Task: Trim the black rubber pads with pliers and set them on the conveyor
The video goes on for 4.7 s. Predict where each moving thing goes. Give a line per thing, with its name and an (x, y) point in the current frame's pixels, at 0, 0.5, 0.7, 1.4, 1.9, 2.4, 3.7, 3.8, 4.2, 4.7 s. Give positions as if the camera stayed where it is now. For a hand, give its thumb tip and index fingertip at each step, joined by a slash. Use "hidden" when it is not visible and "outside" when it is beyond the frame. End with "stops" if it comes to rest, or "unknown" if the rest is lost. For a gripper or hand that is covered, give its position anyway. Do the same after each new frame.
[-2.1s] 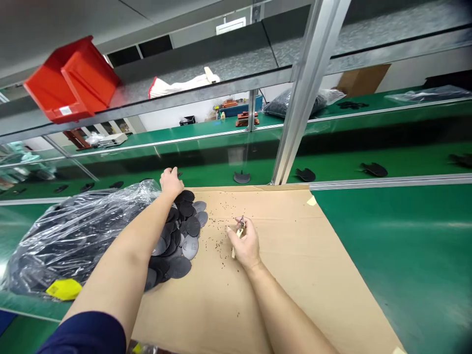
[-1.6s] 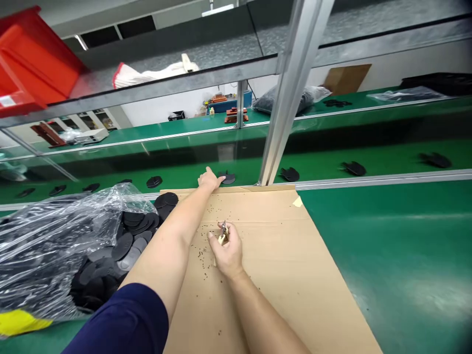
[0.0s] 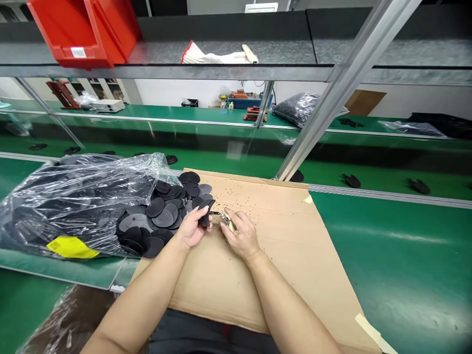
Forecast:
metal pliers with cream handles: (228, 221) (227, 221) (227, 220) (224, 224) (219, 227) (219, 228) (209, 201) (226, 198) (244, 214) (230, 216)
curved black rubber pad: (206, 211) (206, 212) (207, 210) (213, 213) (218, 219) (219, 220) (183, 202) (185, 201) (209, 208) (216, 211)
flat black oval disc: hidden hidden hidden hidden hidden hidden (202, 201) (212, 204) (230, 209) (224, 216)
left hand: (209, 207)/(205, 210) (209, 208)/(204, 211) (209, 207)/(205, 209) (208, 207)/(207, 201) (212, 211)/(213, 207) (213, 213)/(214, 209) (197, 203)/(194, 200) (198, 202)/(197, 202) (219, 215)/(215, 204) (221, 217)/(216, 214)
right hand: (223, 222)/(224, 209) (229, 225)/(223, 212) (229, 226)/(222, 212) (224, 228)/(220, 215) (219, 231)/(216, 219) (223, 235)/(214, 224) (204, 206)/(205, 203) (215, 203)/(215, 200) (231, 212)/(236, 204) (227, 217)/(225, 209)

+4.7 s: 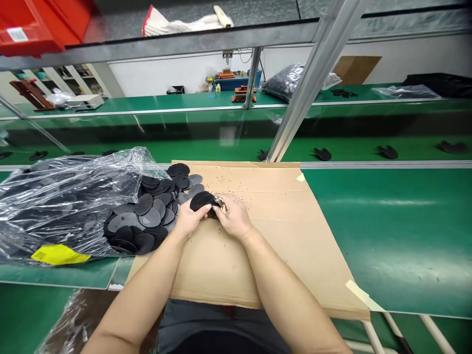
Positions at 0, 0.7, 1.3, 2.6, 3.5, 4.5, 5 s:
metal pliers with cream handles: (221, 204) (229, 202) (227, 205) (220, 212) (241, 200) hidden hidden
curved black rubber pad: (201, 201) (202, 202) (202, 204) (206, 205) (159, 154) stops
flat black oval disc: (212, 205) (213, 203) (213, 205) (209, 203) (160, 152) stops
left hand: (212, 206)/(207, 203) (210, 205)/(208, 196) (210, 206)/(209, 198) (205, 203)/(209, 199) (229, 156)/(223, 154) unknown
right hand: (217, 205)/(216, 197) (217, 202)/(220, 203) (213, 205)/(215, 205) (212, 211)/(206, 208) (230, 194)/(233, 196) unknown

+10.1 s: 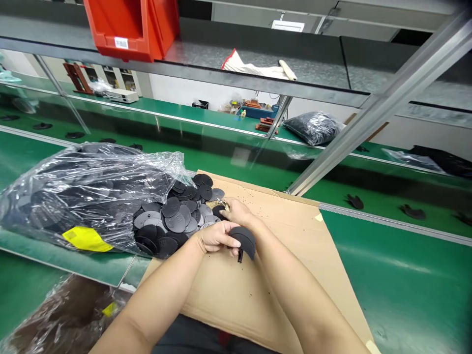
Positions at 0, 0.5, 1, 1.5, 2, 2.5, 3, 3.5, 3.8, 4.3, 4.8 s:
metal pliers with cream handles: (225, 206) (269, 225) (259, 222) (257, 229) (257, 226) (256, 230) (254, 231) (253, 232) (258, 229) (259, 226) (269, 226)
curved black rubber pad: (243, 241) (230, 209) (227, 215) (227, 218) (228, 217) (229, 216) (229, 219) (229, 220) (229, 214) (203, 163) (189, 160)
flat black oval disc: (219, 211) (254, 212) (238, 216) (236, 220) (236, 220) (230, 213) (230, 216) (231, 217) (231, 213) (208, 183) (190, 160)
left hand: (240, 245)/(248, 240) (236, 211)/(234, 209) (242, 219)/(236, 209) (243, 222)/(238, 213) (245, 223)/(241, 214) (238, 215)/(238, 215) (237, 217)/(240, 218) (237, 217)/(240, 218) (244, 215)/(237, 208) (216, 167)/(213, 156) (274, 180)/(263, 173)
right hand: (222, 213)/(219, 207) (261, 215)/(263, 217) (248, 217)/(249, 220) (246, 221)/(245, 224) (244, 221)/(247, 229) (246, 225)/(242, 217) (245, 227)/(241, 221) (245, 227)/(239, 222) (252, 219)/(249, 215) (255, 215)/(252, 221) (268, 214)/(262, 222)

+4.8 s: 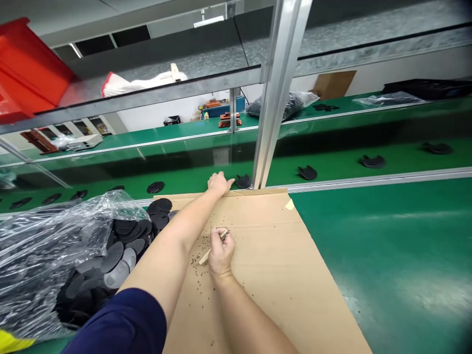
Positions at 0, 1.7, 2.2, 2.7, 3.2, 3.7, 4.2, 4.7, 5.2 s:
metal pliers with cream handles: (219, 241) hidden hidden hidden (192, 247) (192, 250) stops
curved black rubber pad: (243, 181) hidden hidden (160, 248) (153, 247) (155, 250) stops

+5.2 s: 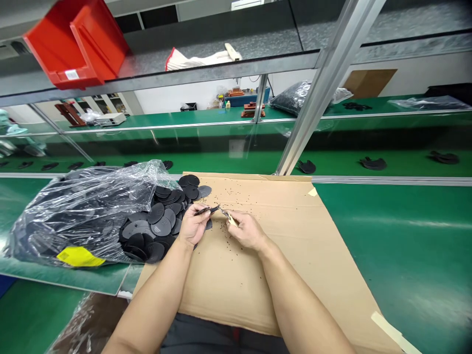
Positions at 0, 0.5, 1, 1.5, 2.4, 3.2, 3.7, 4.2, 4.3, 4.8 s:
metal pliers with cream handles: (229, 217) (232, 212) (229, 212) (225, 218) (226, 218) (206, 189) (247, 188) (244, 212) (244, 213) (241, 215)
curved black rubber pad: (206, 210) (203, 209) (207, 204) (214, 210) (214, 211) (207, 209) (218, 215) stops
flat black oval disc: (204, 192) (204, 192) (204, 192) (204, 192) (204, 192) (204, 192) (240, 188) (233, 214) (231, 214) (228, 217)
left hand: (211, 213)/(202, 211) (203, 206)/(202, 204) (213, 210)/(211, 206) (211, 216)/(217, 205) (212, 216)/(217, 208) (208, 209)/(206, 205) (215, 212)/(214, 208) (218, 211)/(220, 206) (218, 210)/(219, 205) (225, 217)/(222, 209)
right hand: (231, 225)/(223, 222) (228, 219)/(223, 217) (230, 219)/(225, 204) (228, 223)/(224, 208) (232, 224)/(224, 211) (207, 196)/(199, 188) (235, 189)/(237, 187) (232, 214)/(236, 213) (232, 214)/(236, 212) (229, 216)/(230, 214)

